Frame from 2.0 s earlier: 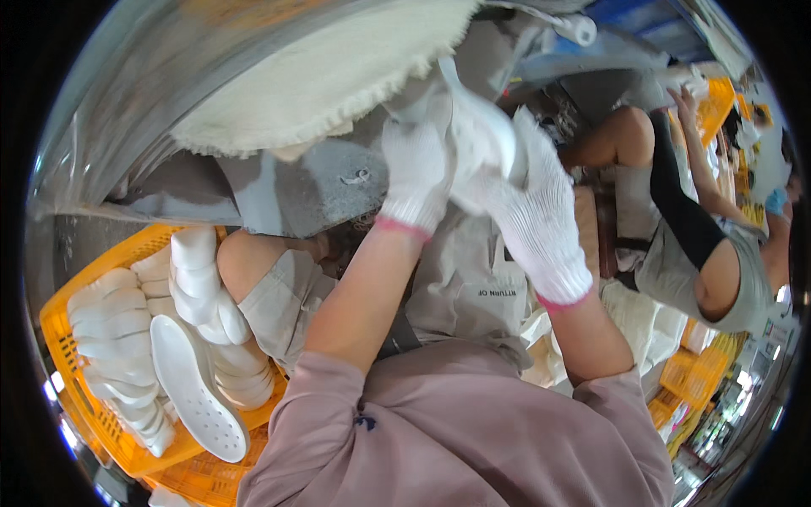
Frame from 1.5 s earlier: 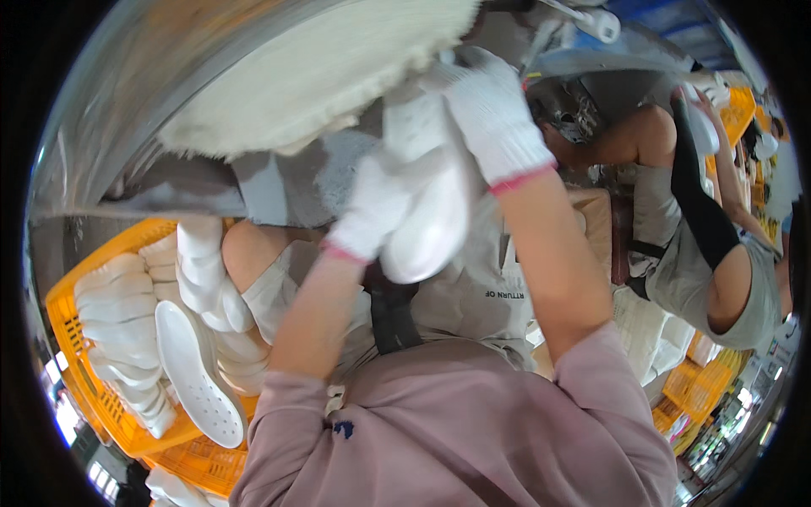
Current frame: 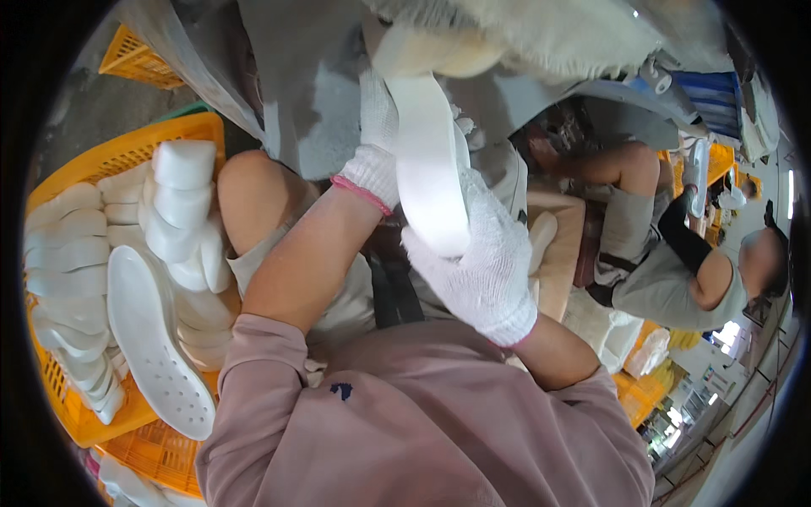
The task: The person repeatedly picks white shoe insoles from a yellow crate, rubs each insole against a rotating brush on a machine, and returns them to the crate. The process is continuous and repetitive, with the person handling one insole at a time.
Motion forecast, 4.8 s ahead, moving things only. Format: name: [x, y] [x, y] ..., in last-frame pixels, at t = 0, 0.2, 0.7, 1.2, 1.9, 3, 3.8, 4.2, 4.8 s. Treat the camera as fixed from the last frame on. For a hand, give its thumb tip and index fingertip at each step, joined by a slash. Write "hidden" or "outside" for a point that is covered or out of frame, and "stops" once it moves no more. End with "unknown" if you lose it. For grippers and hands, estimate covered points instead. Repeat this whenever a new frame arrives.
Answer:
white shoe insole: [427, 158] [418, 116] [417, 99] [416, 89] [574, 203] hidden hidden hidden hidden
white shoe insole: [155, 342] [155, 342] [155, 342] [155, 342] [155, 342] [335, 321] [371, 283] [566, 220] [483, 74]
white shoe insole: hidden hidden hidden hidden hidden [90, 335] [119, 282] [135, 260] [135, 260]
stack of white shoe insoles: hidden hidden hidden hidden hidden [148, 357] [176, 373] [185, 340] [185, 340]
left hand: [409, 60]/[442, 70] [395, 52]/[419, 61] [391, 70]/[404, 67] [368, 40]/[419, 47] [277, 231]/[229, 197] [87, 368]/[80, 363] [108, 309]/[76, 290] [299, 226]/[280, 205] [430, 39]/[424, 46]
right hand: [411, 207]/[435, 152] [410, 169]/[436, 125] [386, 117]/[434, 93] [435, 177]/[441, 155] [554, 246]/[564, 228] [366, 350]/[332, 186] [442, 232]/[424, 197] [605, 258]/[600, 234] [564, 111]/[562, 89]

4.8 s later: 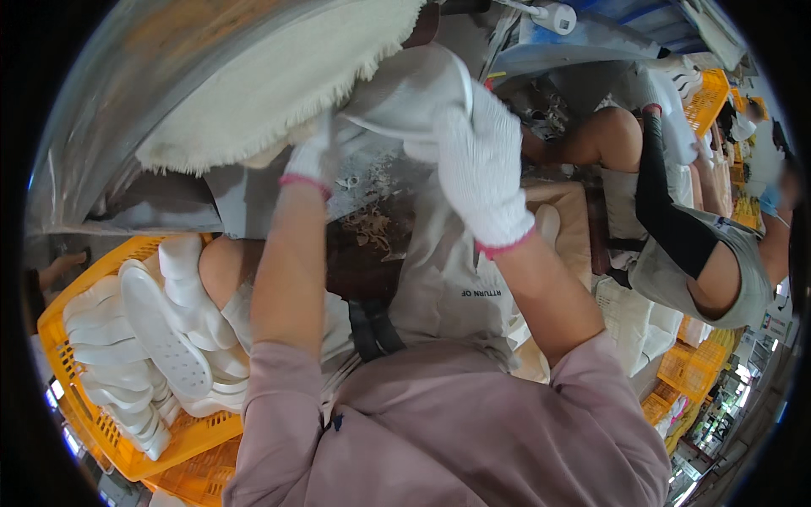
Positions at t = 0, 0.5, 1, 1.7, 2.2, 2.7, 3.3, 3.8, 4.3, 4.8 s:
white shoe insole: [405, 99] [463, 201] [344, 160] [388, 189] [368, 186] [370, 183] [372, 190] [350, 156] [342, 149] [358, 163]
left hand: [340, 89]/[346, 93] [402, 135]/[410, 126] [333, 173]/[331, 160] [385, 144]/[379, 140] [296, 131]/[347, 120] [328, 139]/[334, 118] [308, 123]/[335, 111] [317, 143]/[317, 133] [323, 143]/[314, 130] [304, 116]/[325, 108]
right hand: [451, 114]/[450, 90] [482, 263]/[499, 225] [399, 83]/[408, 82] [396, 85]/[410, 63] [368, 242]/[352, 201] [311, 187]/[314, 152] [326, 254]/[342, 195] [299, 198]/[320, 161] [294, 185]/[321, 159] [352, 243]/[352, 222]

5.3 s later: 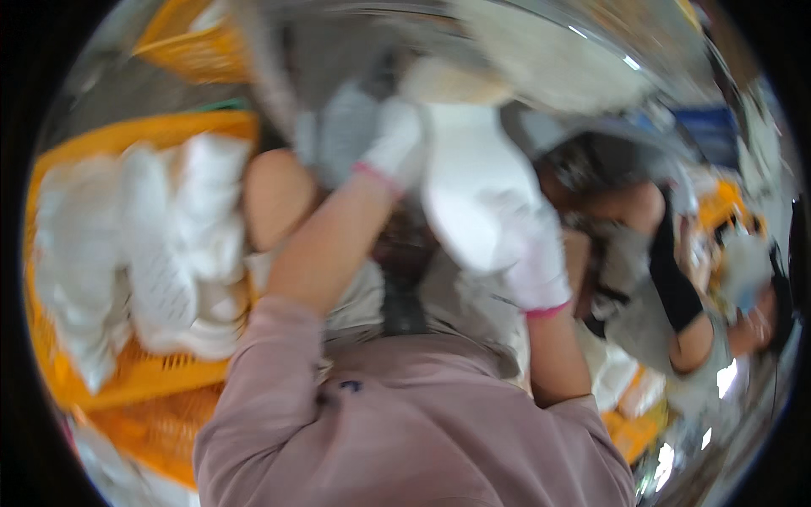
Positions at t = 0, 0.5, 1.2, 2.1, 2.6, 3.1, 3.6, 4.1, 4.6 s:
white shoe insole: [157, 247] [161, 242] [488, 256] [539, 149] [503, 177] [448, 148] [462, 196] [443, 173] [448, 115]
left hand: [419, 92]/[443, 91] [146, 223]/[133, 228] [409, 217]/[392, 172] [496, 111]/[494, 112] [497, 138]/[485, 136] [416, 68]/[461, 82] [426, 96]/[450, 98] [412, 84]/[442, 86] [403, 99]/[423, 95]
right hand: [492, 233]/[486, 206] [547, 308]/[551, 295] [559, 261]/[553, 236] [540, 155]/[566, 130] [518, 115]/[534, 96] [448, 186]/[451, 150] [420, 157]/[433, 127] [416, 214]/[451, 161] [414, 132]/[446, 118]

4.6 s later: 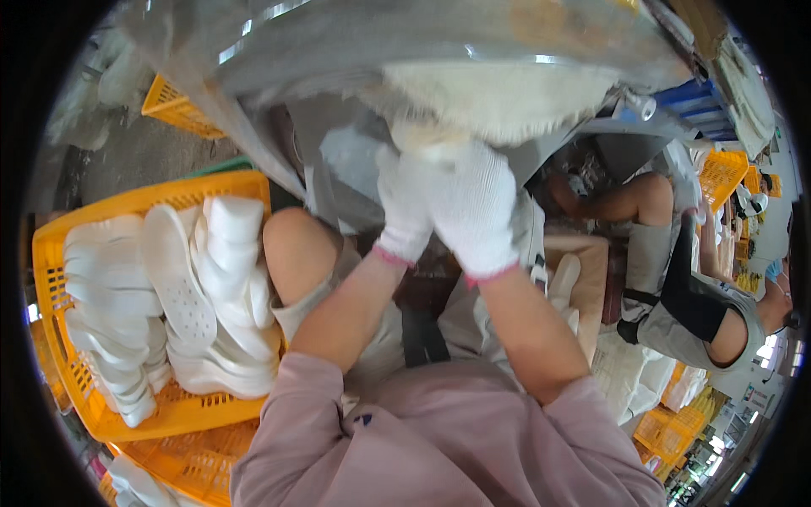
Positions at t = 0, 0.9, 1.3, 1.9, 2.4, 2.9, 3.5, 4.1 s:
white shoe insole: [437, 156] [478, 236] [555, 225] hidden hidden hidden hidden hidden
white shoe insole: [177, 276] [177, 276] [177, 276] [440, 337] [507, 143] [536, 167] [517, 167] [435, 184]
left hand: [397, 145]/[416, 137] [400, 145]/[435, 136] [353, 225]/[345, 218] [409, 324]/[407, 281] [460, 110]/[470, 113] [497, 134]/[491, 132] [506, 143]/[510, 145] [416, 131]/[433, 127]
right hand: [406, 180]/[435, 160] [510, 275]/[501, 250] [567, 297]/[568, 266] [543, 281]/[532, 251] [549, 188]/[542, 171] [540, 178]/[568, 143] [522, 200]/[535, 155] [433, 210]/[439, 173]

